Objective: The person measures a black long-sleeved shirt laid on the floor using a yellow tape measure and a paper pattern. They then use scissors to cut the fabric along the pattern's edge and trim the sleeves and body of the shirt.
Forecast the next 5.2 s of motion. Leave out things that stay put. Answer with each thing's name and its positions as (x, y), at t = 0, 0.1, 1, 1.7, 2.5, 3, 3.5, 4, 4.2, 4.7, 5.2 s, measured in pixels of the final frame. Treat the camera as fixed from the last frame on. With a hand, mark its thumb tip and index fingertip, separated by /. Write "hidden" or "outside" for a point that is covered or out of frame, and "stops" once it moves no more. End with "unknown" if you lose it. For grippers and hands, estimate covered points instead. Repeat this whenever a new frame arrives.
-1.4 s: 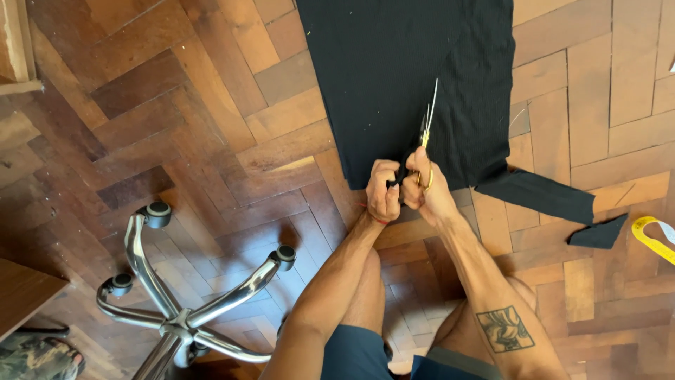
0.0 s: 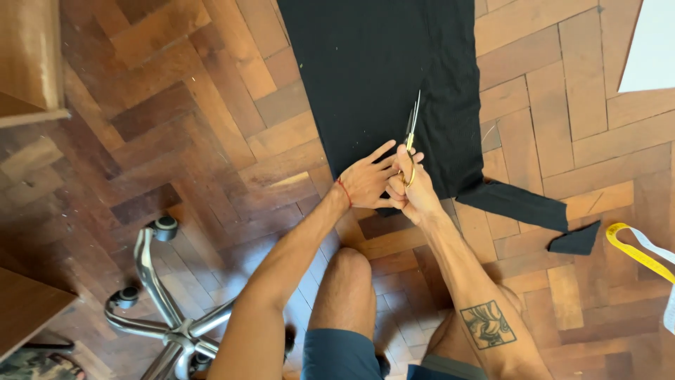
gold-handled scissors: (410, 140) (413, 140) (421, 123) (427, 113) (432, 116) (448, 117) (447, 113) (449, 110) (448, 104) (447, 92) (443, 74)
left hand: (403, 200)/(409, 172) (403, 202)/(410, 172) (411, 200)/(426, 168) (409, 202)/(403, 182) (403, 199)/(421, 177) (400, 202)/(425, 178) (398, 205)/(423, 181) (399, 210)/(424, 186) stops
right hand: (406, 145)/(400, 169) (408, 145)/(404, 170) (413, 133)/(400, 146) (419, 119)/(409, 135) (430, 125)/(423, 143) (448, 128)/(445, 146) (444, 127)/(443, 144) (441, 122)/(444, 139) (443, 115)/(445, 134) (439, 104)/(445, 124) (437, 84)/(441, 106)

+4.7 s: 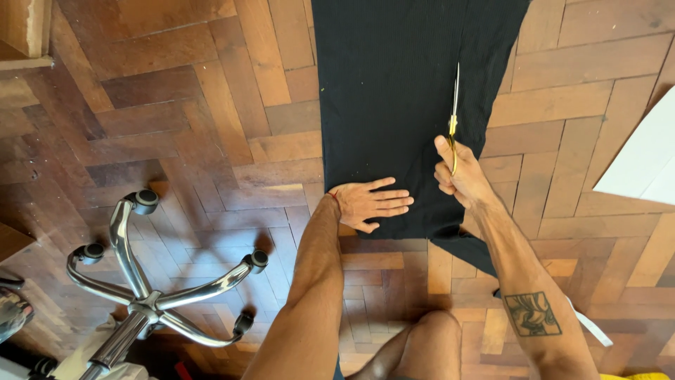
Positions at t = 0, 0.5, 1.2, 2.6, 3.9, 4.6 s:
gold-handled scissors: (452, 123) (454, 107) (448, 81) (457, 15) (454, 186) (519, 231)
long black fabric offcut: hidden hidden hidden hidden (481, 178) (513, 203)
left hand: (377, 224)/(408, 210) (376, 223)/(406, 209) (374, 221)/(404, 205) (371, 218)/(400, 203) (369, 205)/(401, 192) (382, 172)/(422, 160)
right hand: (442, 136)/(442, 154) (446, 117)/(443, 138) (439, 88)/(437, 112) (443, 23)/(447, 53) (462, 178)/(475, 172) (494, 227)/(521, 245)

